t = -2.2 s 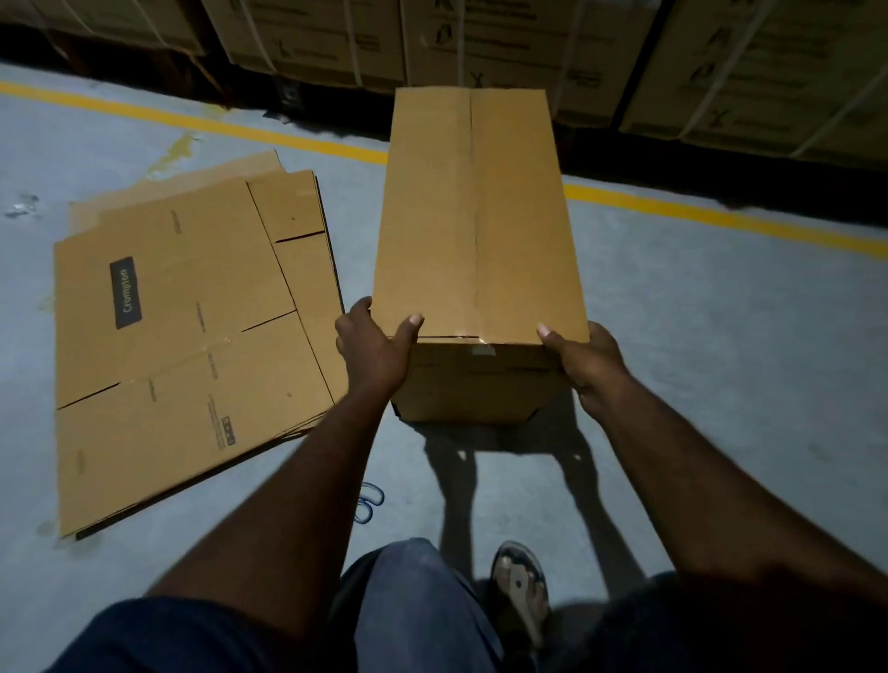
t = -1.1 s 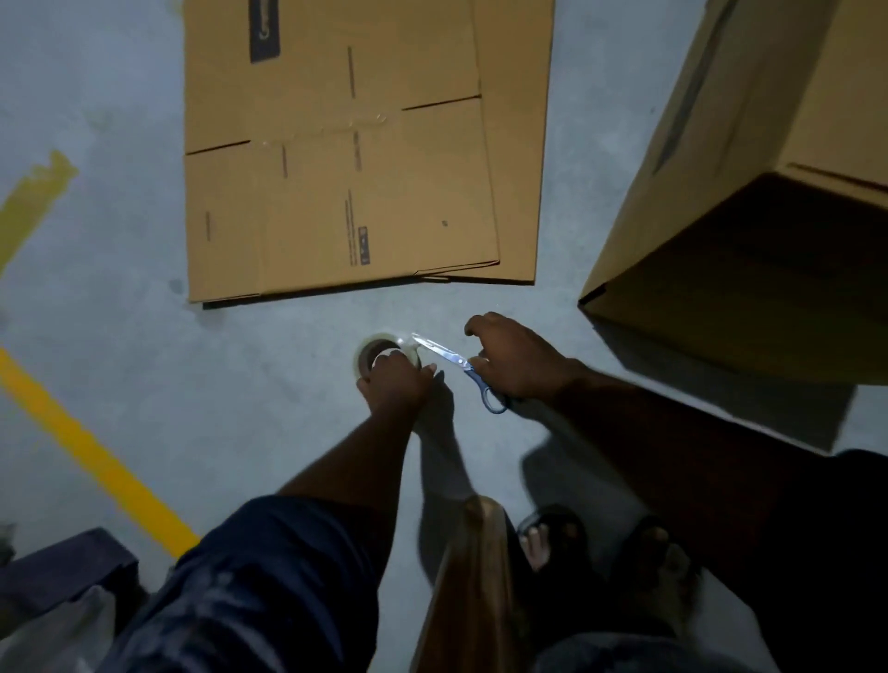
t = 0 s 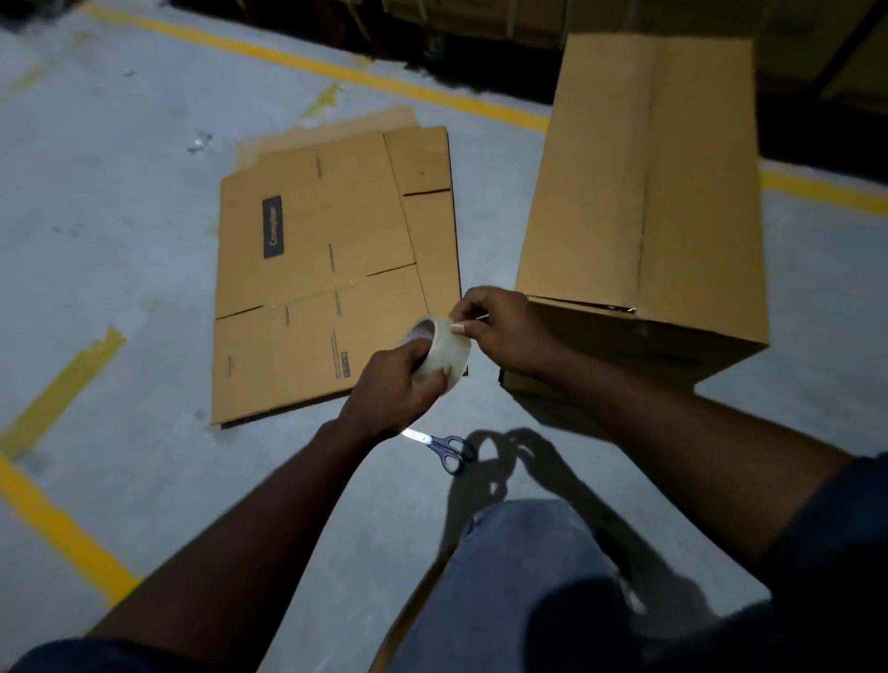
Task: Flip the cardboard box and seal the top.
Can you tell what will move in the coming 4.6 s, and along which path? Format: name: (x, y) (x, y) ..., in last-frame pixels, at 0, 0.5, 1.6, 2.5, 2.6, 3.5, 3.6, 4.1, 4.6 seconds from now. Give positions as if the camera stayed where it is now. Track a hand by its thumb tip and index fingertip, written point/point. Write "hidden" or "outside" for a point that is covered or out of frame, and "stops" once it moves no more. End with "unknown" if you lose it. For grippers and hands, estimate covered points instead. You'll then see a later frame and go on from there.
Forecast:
roll of clear packing tape: (437, 351) (522, 358) (513, 279) (518, 277) (518, 277) (530, 276) (531, 276) (524, 274) (514, 279)
left hand: (449, 368)/(431, 373) (576, 357)/(563, 316) (520, 311)/(519, 255) unknown
right hand: (457, 328)/(457, 327) (654, 295)/(654, 304) (796, 334)/(802, 347) (779, 341)/(777, 332) (763, 348)/(761, 333) (686, 360)/(751, 322) (686, 368)/(746, 317) (635, 323)/(630, 290) (536, 308)/(525, 275)

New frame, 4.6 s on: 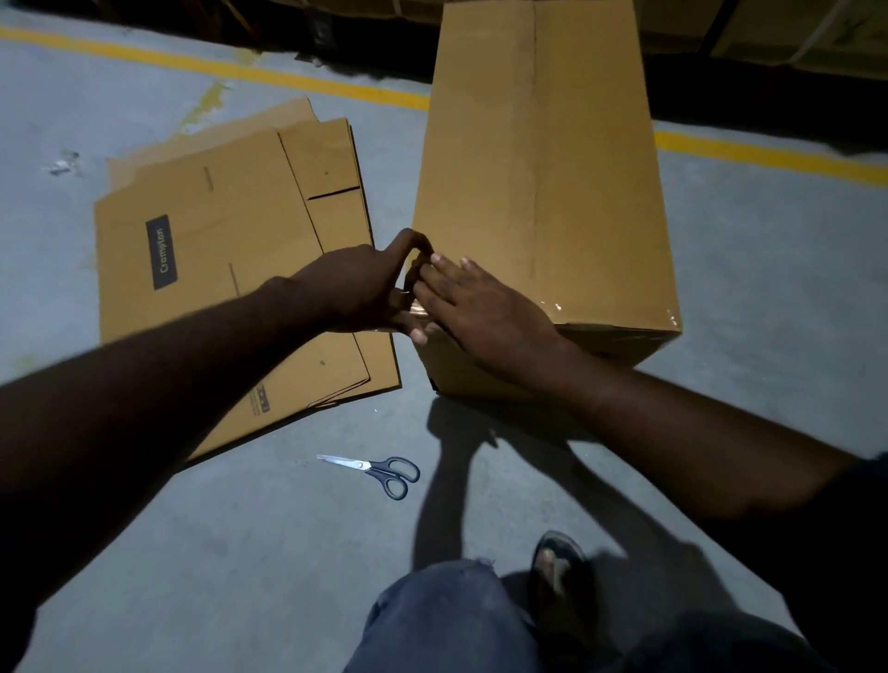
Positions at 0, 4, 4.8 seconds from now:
roll of clear packing tape: (394, 291) (290, 314) (277, 332)
blue-handled scissors: (375, 470) (472, 471) (409, 386)
left hand: (424, 333)/(424, 246) (364, 321)/(356, 298) (353, 324)/(339, 307)
right hand: (436, 317)/(421, 280) (470, 500)/(477, 506) (417, 426)/(408, 430)

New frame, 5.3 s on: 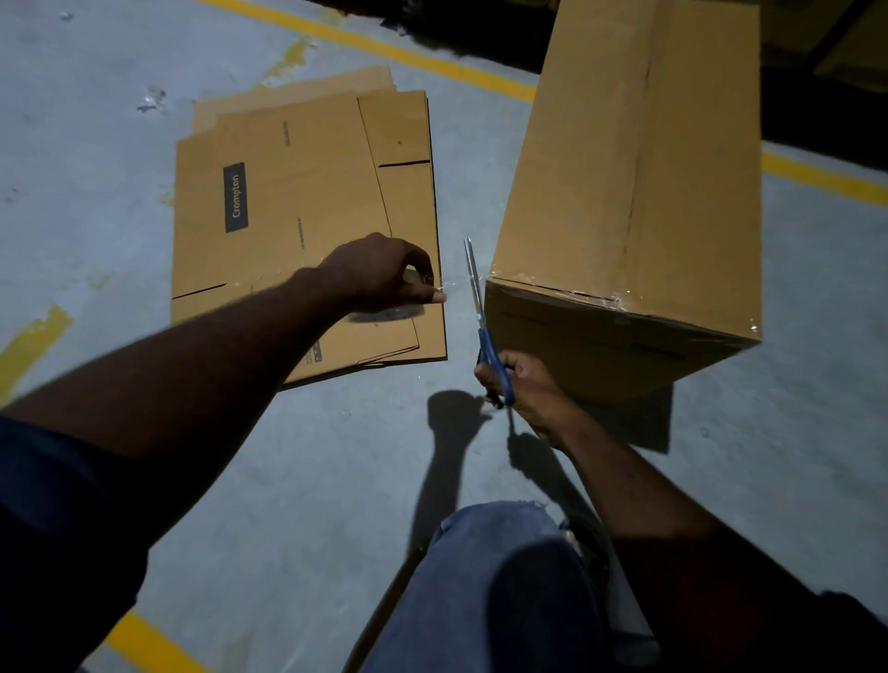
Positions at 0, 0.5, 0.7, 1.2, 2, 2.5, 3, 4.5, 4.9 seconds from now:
assembled brown cardboard box: (631, 208) (631, 208) (631, 208) (631, 208) (631, 208) (631, 208) (632, 209) (618, 240) (664, 213)
roll of clear packing tape: (388, 294) (336, 372) (329, 408) (361, 423) (361, 428) (375, 437) stops
blue-handled scissors: (484, 333) (460, 376) (440, 399) (427, 417) stops
left hand: (443, 296)/(425, 279) (365, 340)/(359, 345) (347, 379)/(336, 387) (374, 405)/(366, 413) (396, 433)/(370, 403) (479, 312)/(469, 285) (542, 239)/(523, 257) (472, 135)/(398, 154) (538, 286)/(482, 276)
right hand: (471, 371)/(477, 376) (451, 412)/(468, 414) (458, 432)/(464, 426) (459, 461)/(457, 446) (462, 438)/(466, 428) (609, 308)/(607, 299) (736, 269)/(736, 295) (834, 304)/(841, 320) outside

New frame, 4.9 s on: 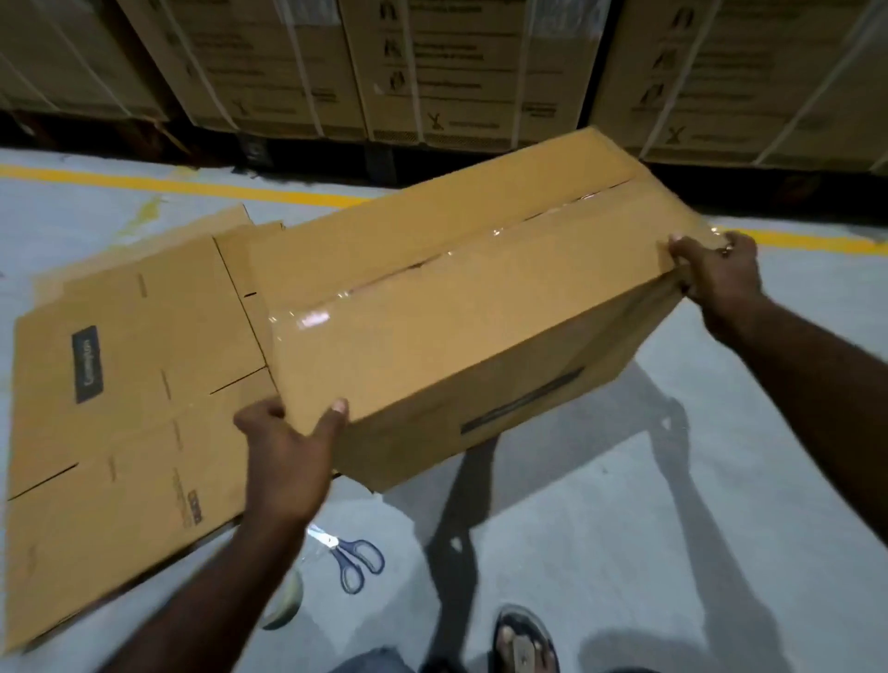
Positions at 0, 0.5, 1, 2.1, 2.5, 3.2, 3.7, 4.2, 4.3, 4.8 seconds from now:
assembled brown cardboard box: (472, 298) (493, 311) (480, 299) (448, 291) stops
roll of clear packing tape: (277, 597) (277, 597) (277, 597) (277, 597) (258, 587) (264, 548) (300, 515) (389, 476) (357, 464) (313, 392)
left hand: (343, 409)/(293, 411) (357, 326)/(301, 301) (360, 328)/(313, 308) (279, 541)/(267, 548) (299, 577)/(266, 580) (290, 543)/(288, 533) (338, 485)/(329, 491) (457, 461)/(451, 430) (429, 458)/(417, 426) (370, 405)/(346, 371)
right hand: (662, 238)/(694, 246) (440, 397)/(449, 425) (463, 400)/(499, 402) (354, 546)/(340, 522) (336, 565)/(332, 544) (293, 533)/(292, 533) (330, 495)/(332, 484) (529, 389)/(526, 398) (579, 372)/(577, 378) (591, 361)/(587, 369)

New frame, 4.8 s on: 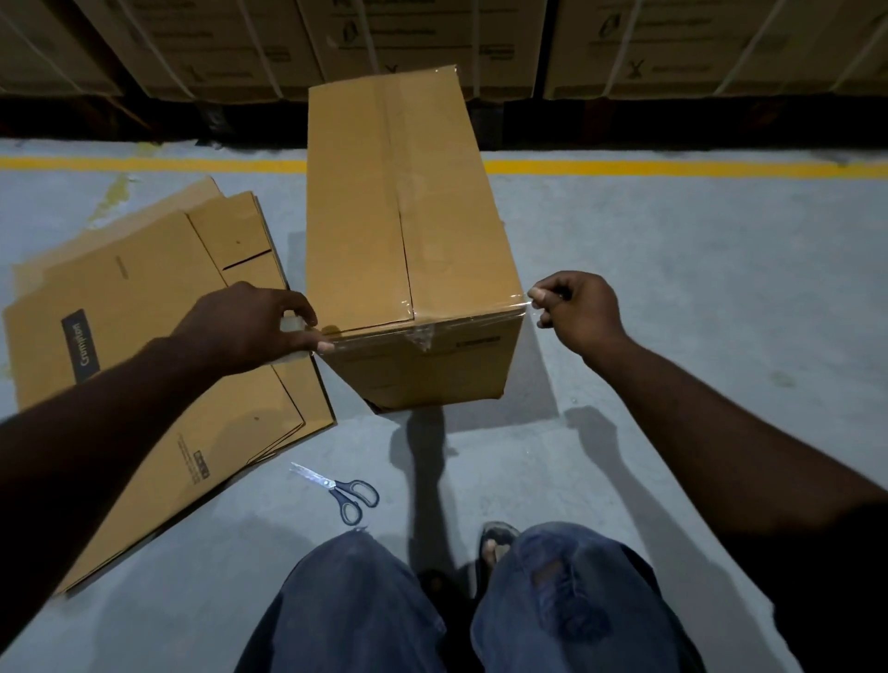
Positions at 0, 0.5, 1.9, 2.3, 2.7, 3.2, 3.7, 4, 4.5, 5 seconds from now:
roll of clear packing tape: (282, 333) (289, 328) (286, 332) (292, 330) (290, 327) (280, 328) (215, 343) (221, 340) (222, 344) (233, 349)
left hand: (333, 340)/(313, 315) (335, 335)/(309, 298) (315, 349)/(304, 303) (320, 349)/(310, 300) (320, 340)/(315, 297) (319, 338)/(312, 299) (256, 357)/(257, 316) (262, 350)/(260, 312) (260, 355)/(263, 324) (273, 352)/(271, 329)
right hand: (538, 290)/(535, 297) (532, 293)/(528, 298) (460, 324)/(467, 274) (469, 311)/(467, 273) (467, 315)/(466, 275) (339, 331)/(326, 281) (333, 338)/(329, 287) (303, 342)/(306, 300) (297, 347)/(299, 322) (294, 419)/(279, 395)

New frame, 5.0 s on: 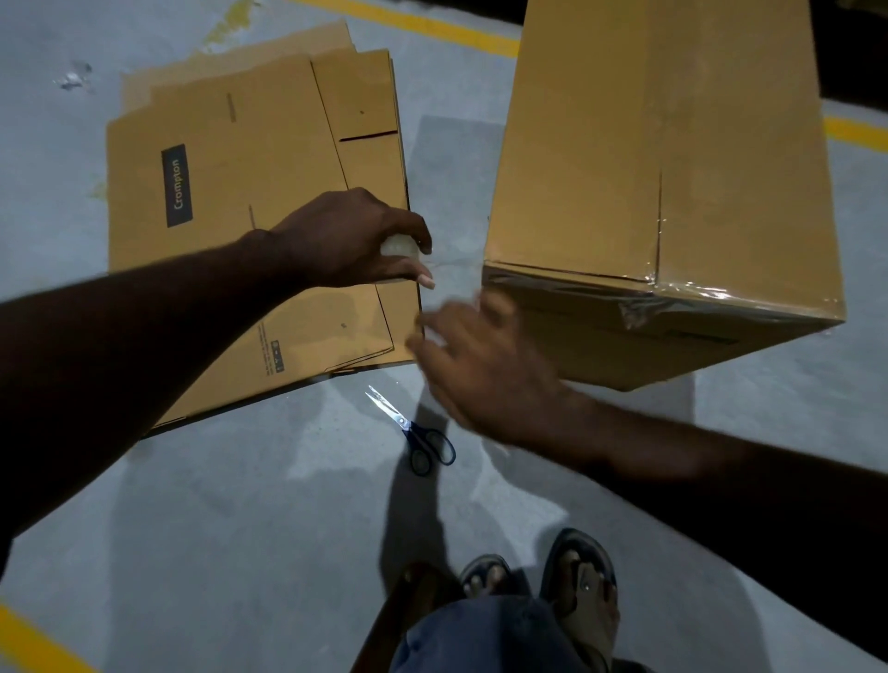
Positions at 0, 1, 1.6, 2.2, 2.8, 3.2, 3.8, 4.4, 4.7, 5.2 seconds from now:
roll of clear packing tape: (395, 254) (413, 264) (417, 265) (371, 273) (375, 289) (342, 322) (297, 438) (310, 450) stops
blue-handled scissors: (413, 430) (413, 430) (420, 423) (472, 411) (463, 347) (455, 366) (398, 417) (365, 425) (354, 431) (354, 431)
left hand: (435, 272)/(426, 235) (449, 276)/(447, 250) (452, 280)/(448, 254) (436, 281)/(424, 262) (437, 295)/(416, 273) (401, 314)/(386, 301) (306, 420)/(297, 421) (350, 441)/(327, 419) (355, 382)/(334, 364) (555, 252)/(493, 219)
right hand: (432, 368)/(422, 330) (452, 448)/(450, 427) (437, 427)/(445, 418) (448, 452)/(457, 444) (445, 378)/(448, 389) (433, 398)/(462, 410) (438, 436)/(445, 429) (412, 464)/(419, 448) (426, 423)/(419, 389) (816, 261)/outside

